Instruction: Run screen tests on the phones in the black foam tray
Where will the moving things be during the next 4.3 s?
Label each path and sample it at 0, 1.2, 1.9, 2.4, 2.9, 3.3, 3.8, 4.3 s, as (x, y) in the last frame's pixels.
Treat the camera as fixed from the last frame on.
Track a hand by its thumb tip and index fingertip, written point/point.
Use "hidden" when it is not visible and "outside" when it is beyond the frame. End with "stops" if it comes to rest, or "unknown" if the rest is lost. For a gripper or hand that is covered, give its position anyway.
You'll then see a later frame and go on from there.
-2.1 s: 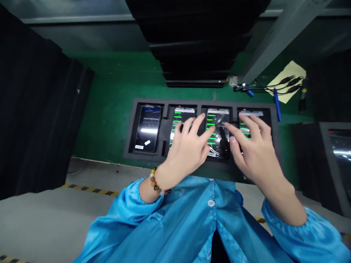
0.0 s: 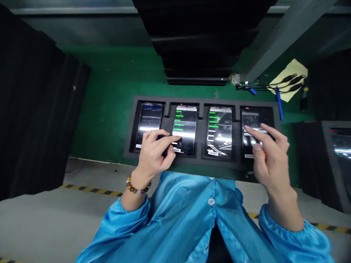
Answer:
left hand: (170, 146)/(179, 139) (171, 144)/(179, 135) (177, 140)/(177, 123) (184, 143)/(178, 123) (185, 142)/(176, 120) (210, 147)/(210, 128) (228, 149)/(221, 123) (231, 152)/(221, 124)
right hand: (254, 146)/(246, 130) (264, 143)/(255, 131) (271, 144)/(270, 130) (263, 144)/(275, 129) unknown

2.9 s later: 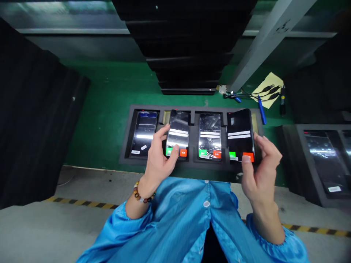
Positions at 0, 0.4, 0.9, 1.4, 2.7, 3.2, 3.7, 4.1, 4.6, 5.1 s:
left hand: (177, 146)/(169, 127) (201, 151)/(200, 133) (217, 152)/(209, 128) (219, 155)/(208, 129) (164, 146)/(167, 136) (163, 150)/(168, 140) (171, 146)/(172, 134) (191, 129)/(185, 107) (183, 123)/(185, 106) (184, 125)/(185, 107)

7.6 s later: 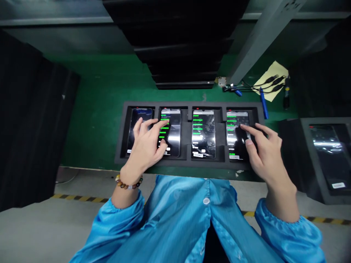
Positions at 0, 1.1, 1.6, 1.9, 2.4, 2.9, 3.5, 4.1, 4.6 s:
left hand: (163, 140)/(168, 122) (191, 131)/(203, 118) (146, 139)/(158, 131) (145, 144)/(157, 137) (150, 148)/(162, 137) (152, 151)/(162, 141) (148, 143)/(157, 134) (153, 149)/(159, 143) (152, 150)/(158, 143)
right hand: (247, 141)/(243, 127) (252, 150)/(243, 139) (246, 150)/(237, 139) (223, 154)/(212, 140) (247, 146)/(238, 132) (250, 144)/(243, 130) (251, 146)/(245, 134) (247, 152)/(239, 142) (246, 151)/(238, 143)

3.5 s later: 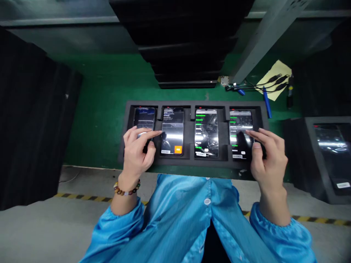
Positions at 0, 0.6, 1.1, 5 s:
left hand: (151, 141)/(160, 133) (156, 148)/(162, 141) (155, 148)/(161, 142) (115, 128)/(124, 121)
right hand: (255, 144)/(249, 132) (251, 151)/(243, 141) (250, 150)/(241, 141) (254, 145)/(253, 131)

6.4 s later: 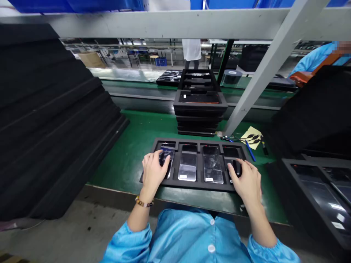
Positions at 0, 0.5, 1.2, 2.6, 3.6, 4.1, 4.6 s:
black smartphone with white label: (166, 161) (165, 161) (165, 159) (166, 156) (166, 154) (165, 152) (168, 153)
left hand: (168, 157)/(163, 152) (168, 157)/(163, 152) (167, 157)/(163, 153) (163, 155)/(159, 153) (166, 150)/(161, 146) (170, 131)/(164, 130) (171, 147)/(166, 141)
right hand: (231, 164)/(236, 161) (233, 166)/(238, 163) (230, 168)/(235, 162) (240, 162)/(240, 161) (235, 157)/(236, 156) (238, 150)/(238, 151) (235, 156)/(239, 150)

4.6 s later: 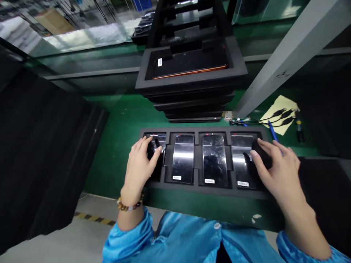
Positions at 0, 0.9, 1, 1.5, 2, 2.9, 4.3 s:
black smartphone with white label: (156, 156) (153, 162) (154, 163) (152, 162) (152, 162) (153, 161) (147, 166)
black smartphone with white label: (183, 159) (183, 159) (183, 159) (184, 157) (182, 171) stops
black smartphone with white label: (214, 159) (214, 159) (214, 159) (208, 158) (214, 170) stops
black smartphone with white label: (246, 161) (250, 169) (248, 169) (251, 167) (251, 167) (246, 168) (247, 172)
left hand: (160, 148)/(153, 137) (149, 156)/(144, 150) (159, 158)/(154, 150) (183, 155)/(179, 143) (171, 166)/(169, 156) (159, 156)/(156, 143) unknown
right hand: (252, 155)/(257, 142) (255, 166)/(259, 149) (241, 169)/(245, 154) (216, 166)/(213, 151) (234, 177)/(235, 165) (241, 171)/(254, 158) (255, 166)/(253, 154)

